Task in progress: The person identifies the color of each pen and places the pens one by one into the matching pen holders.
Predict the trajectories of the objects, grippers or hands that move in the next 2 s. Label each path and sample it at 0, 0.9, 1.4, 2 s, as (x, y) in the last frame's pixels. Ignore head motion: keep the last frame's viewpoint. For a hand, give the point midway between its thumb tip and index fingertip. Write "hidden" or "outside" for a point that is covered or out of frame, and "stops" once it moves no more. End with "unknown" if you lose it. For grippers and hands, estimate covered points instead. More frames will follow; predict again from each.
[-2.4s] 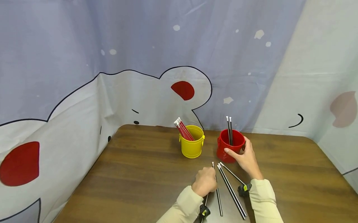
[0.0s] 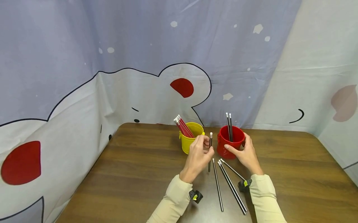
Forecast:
black pencil with white eraser: (210, 152) (214, 141) (219, 129) hidden
left hand: (210, 144) (214, 133) (219, 120) unknown

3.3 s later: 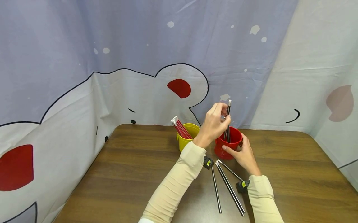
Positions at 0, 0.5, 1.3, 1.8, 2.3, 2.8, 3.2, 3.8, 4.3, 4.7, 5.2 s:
black pencil with white eraser: (228, 121) (227, 131) (225, 136) (222, 131) stops
black pencil with white eraser: (215, 186) (215, 186) (215, 186) (215, 186) (215, 186) (214, 186) (214, 188) (213, 186) (213, 174) (214, 165) (215, 158)
left hand: (227, 113) (225, 122) (222, 132) (216, 136) (211, 164) (212, 170) (213, 171) (213, 169) (213, 158) (213, 150) (214, 147)

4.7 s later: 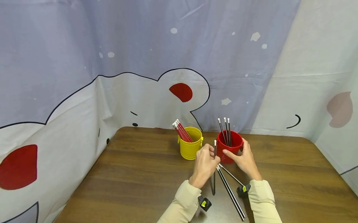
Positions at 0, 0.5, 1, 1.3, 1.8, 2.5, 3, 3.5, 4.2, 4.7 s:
black pencil with white eraser: (215, 168) (216, 162) (216, 160) (217, 159) (219, 154) (218, 135) (223, 124) (226, 121) (226, 131) (224, 137)
left hand: (214, 153) (215, 150) (216, 149) (217, 149) (220, 145) (217, 125) (222, 116) (225, 113) (225, 124) (221, 134)

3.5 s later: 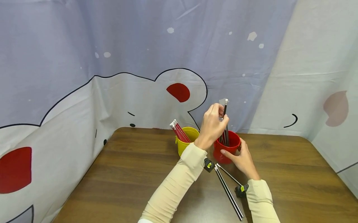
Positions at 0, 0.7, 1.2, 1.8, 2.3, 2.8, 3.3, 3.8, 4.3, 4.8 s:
black pencil with white eraser: (224, 121) (224, 131) (221, 137) (222, 134) stops
black pencil with white eraser: (228, 193) (228, 193) (228, 193) (228, 193) (228, 193) (228, 193) (224, 198) (217, 198) (217, 195) (216, 187)
left hand: (223, 113) (222, 125) (219, 134) (213, 148) (218, 171) (216, 172) (216, 174) (216, 174) (216, 173) (216, 165)

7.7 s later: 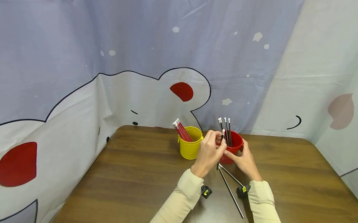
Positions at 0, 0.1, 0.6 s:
black pencil with white eraser: (220, 151) (221, 148) (223, 134)
left hand: (221, 138) (223, 136) (224, 122)

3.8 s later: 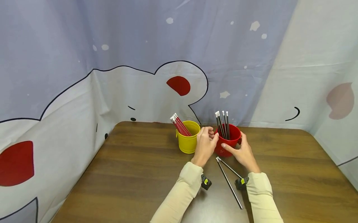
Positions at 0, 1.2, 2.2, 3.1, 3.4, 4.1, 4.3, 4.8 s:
black pencil with white eraser: (229, 183) (226, 185) (219, 186) (218, 174) (219, 167) (221, 154) stops
left hand: (215, 132) (220, 168) (218, 167) (218, 159) (218, 152) (222, 145) stops

